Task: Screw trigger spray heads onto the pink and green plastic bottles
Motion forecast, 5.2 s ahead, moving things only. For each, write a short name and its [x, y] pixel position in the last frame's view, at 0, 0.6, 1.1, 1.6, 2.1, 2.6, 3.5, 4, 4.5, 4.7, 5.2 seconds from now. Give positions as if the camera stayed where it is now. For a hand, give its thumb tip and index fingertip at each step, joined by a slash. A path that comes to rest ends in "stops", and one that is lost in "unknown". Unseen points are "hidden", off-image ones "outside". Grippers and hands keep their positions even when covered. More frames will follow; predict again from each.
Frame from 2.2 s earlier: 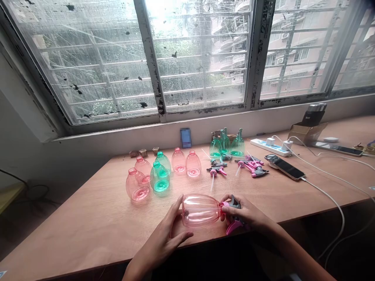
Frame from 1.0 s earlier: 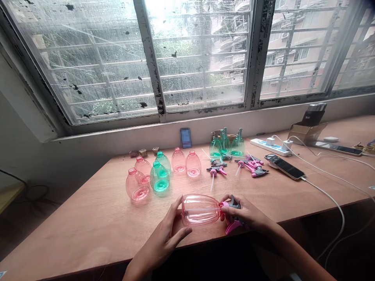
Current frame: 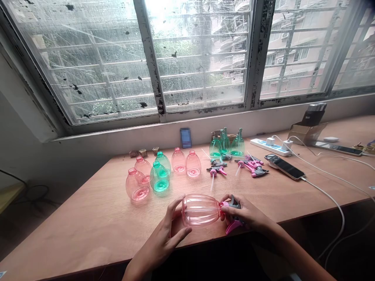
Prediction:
pink plastic bottle: [201, 210] [202, 212] [202, 209] [202, 211] [202, 211] [202, 211] [202, 215] [198, 211] [200, 213] [199, 212] [229, 169]
pink and grey trigger spray head: [233, 208] [233, 208] [234, 207] [234, 208] [234, 209] [234, 209] [235, 209] [229, 206] [233, 207] [232, 205] [260, 163]
left hand: [188, 227]/[184, 199] [185, 220]/[182, 196] [188, 226]/[182, 196] [189, 231]/[183, 196] [189, 233]/[185, 198] [189, 227]/[186, 198] [191, 237]/[185, 198] [189, 233]/[183, 196] [190, 233]/[188, 201] [188, 228]/[184, 199] [189, 232]/[182, 198]
right hand: [222, 208]/[223, 208] [222, 209]/[223, 208] [222, 206]/[223, 208] [222, 207]/[223, 208] [222, 207]/[223, 208] [223, 208]/[224, 207] [224, 207]/[223, 209] [225, 198]/[220, 199] [225, 192]/[228, 210] [228, 190]/[226, 204] [267, 159]/[260, 161]

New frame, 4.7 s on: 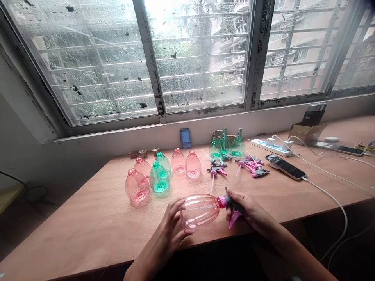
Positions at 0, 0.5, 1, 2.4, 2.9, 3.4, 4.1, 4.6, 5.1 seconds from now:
pink plastic bottle: [199, 212] [229, 169] [235, 144] [249, 152] stops
pink and grey trigger spray head: [233, 205] [260, 163] [244, 126] [253, 136] stops
pink plastic bottle: [137, 188] [137, 188] [137, 188] [137, 188] [137, 188] [147, 200] [198, 205] [189, 208] [190, 210]
pink and grey trigger spray head: [258, 171] [258, 171] [258, 171] [258, 171] [258, 171] [253, 172] [257, 186] [265, 188] [258, 190]
left hand: [188, 229]/[184, 200] [189, 233]/[182, 198] [191, 237]/[185, 200] [192, 236]/[191, 205] [146, 184]/[133, 169] [145, 201]/[141, 187] [202, 224]/[191, 198] [176, 204]/[179, 198] [175, 203]/[181, 199]
right hand: [228, 190]/[226, 205] [268, 158]/[261, 161] [246, 122]/[246, 125] [252, 132]/[253, 129] [254, 126]/[267, 126] [251, 172]/[246, 168] [250, 187]/[256, 173] [263, 188]/[261, 197] [259, 191]/[257, 201]

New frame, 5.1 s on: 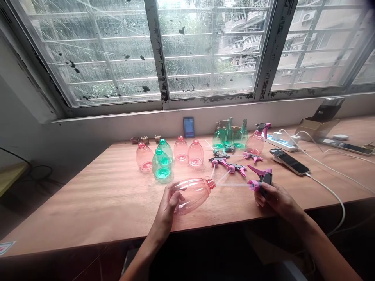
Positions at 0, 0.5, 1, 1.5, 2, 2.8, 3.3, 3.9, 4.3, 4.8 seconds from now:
pink plastic bottle: [191, 196] [201, 195] [203, 198] [201, 195] [201, 200] stops
pink and grey trigger spray head: [262, 182] [235, 182] [239, 188] [241, 190] stops
left hand: [177, 189]/[183, 185] [195, 209]/[183, 179] [198, 217]/[185, 180] [196, 211]/[185, 181] [197, 218]/[185, 180] [196, 215]/[182, 179] [197, 220]/[184, 182] stops
right hand: [262, 183]/[258, 192] [224, 190]/[222, 183] [225, 195]/[226, 191] [224, 195]/[224, 191] [225, 197]/[224, 194] [225, 195]/[225, 192] [224, 199]/[224, 193] [225, 194]/[226, 194] stops

